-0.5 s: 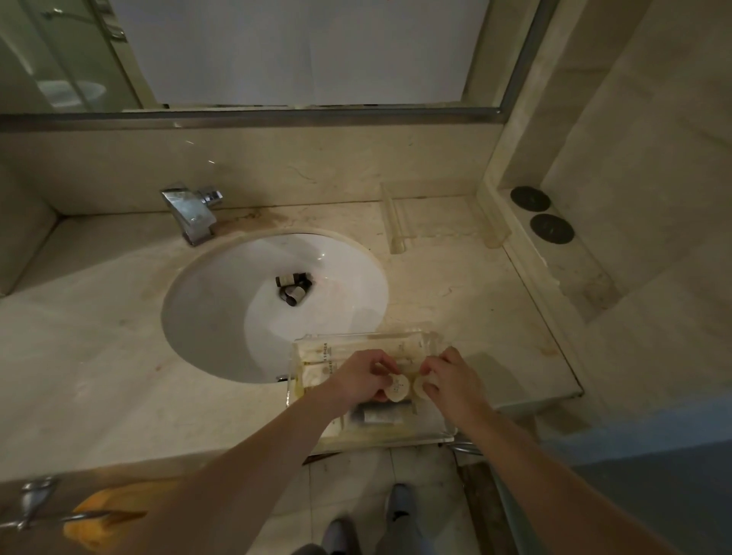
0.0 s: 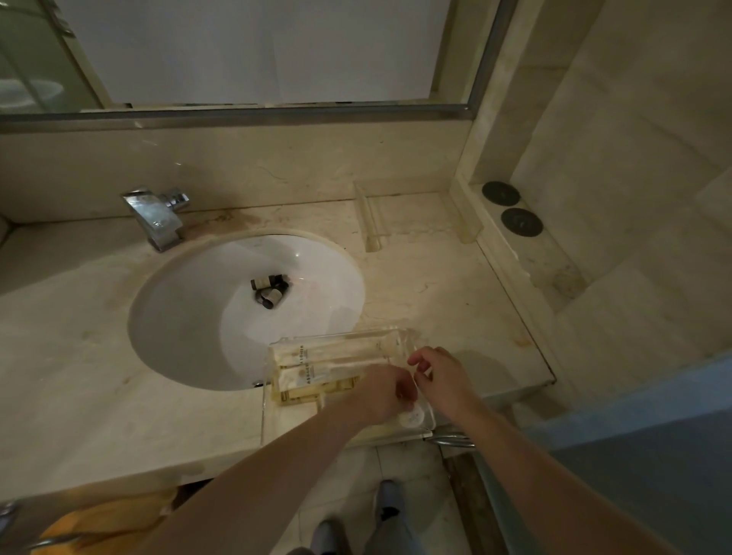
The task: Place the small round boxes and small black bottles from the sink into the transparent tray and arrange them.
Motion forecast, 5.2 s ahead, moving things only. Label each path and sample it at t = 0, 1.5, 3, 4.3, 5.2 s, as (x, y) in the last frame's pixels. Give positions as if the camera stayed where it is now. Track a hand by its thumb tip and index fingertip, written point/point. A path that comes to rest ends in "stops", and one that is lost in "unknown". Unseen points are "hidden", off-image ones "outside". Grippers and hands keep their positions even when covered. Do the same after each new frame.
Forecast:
small black bottle with cream label: (265, 283) (265, 283) (259, 285) (295, 405) (298, 397)
small black bottle with white label: (273, 296) (273, 296) (307, 268) (352, 395) (346, 387)
left hand: (408, 406)/(412, 398) (245, 309)/(244, 305) (256, 302)/(254, 283) (287, 420)/(276, 408) (295, 402)/(296, 383)
right hand: (421, 374)/(408, 365) (319, 304)/(313, 297) (324, 266)/(319, 263) (366, 403)/(372, 386) (366, 392)/(349, 371)

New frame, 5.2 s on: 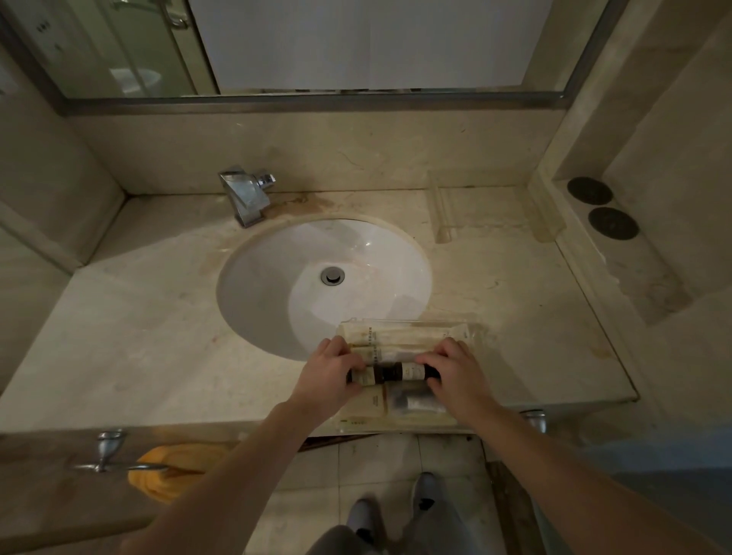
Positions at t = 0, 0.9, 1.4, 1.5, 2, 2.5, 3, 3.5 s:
transparent toiletry tray: (406, 375) (415, 375) (489, 313) (488, 303) (479, 299) (482, 282) (482, 267) (479, 241)
small round white box: hidden (484, 404) (571, 317) (572, 303) (565, 286) (558, 270) (552, 255) (545, 233)
small round white box: hidden (477, 370) (564, 290) (567, 278) (552, 264) (550, 244) (545, 235) (540, 214)
small black bottle with cream label: (366, 375) (379, 372) (476, 288) (481, 274) (475, 264) (475, 246) (471, 238) (471, 214)
small black bottle with white label: (413, 372) (428, 369) (526, 282) (529, 269) (518, 256) (517, 237) (513, 228) (509, 207)
left hand: (363, 379)/(364, 362) (345, 378)/(345, 377) (447, 289)/(450, 288) (452, 277)/(455, 274) (446, 269)/(452, 267) (445, 249)/(452, 249) (451, 260)/(453, 269) (448, 248)/(450, 250)
right hand: (431, 380)/(415, 357) (496, 371)/(495, 379) (584, 295)/(577, 300) (582, 284)/(577, 287) (559, 273)/(559, 277) (554, 259)/(557, 259) (555, 271)/(565, 278) (538, 250)/(538, 250)

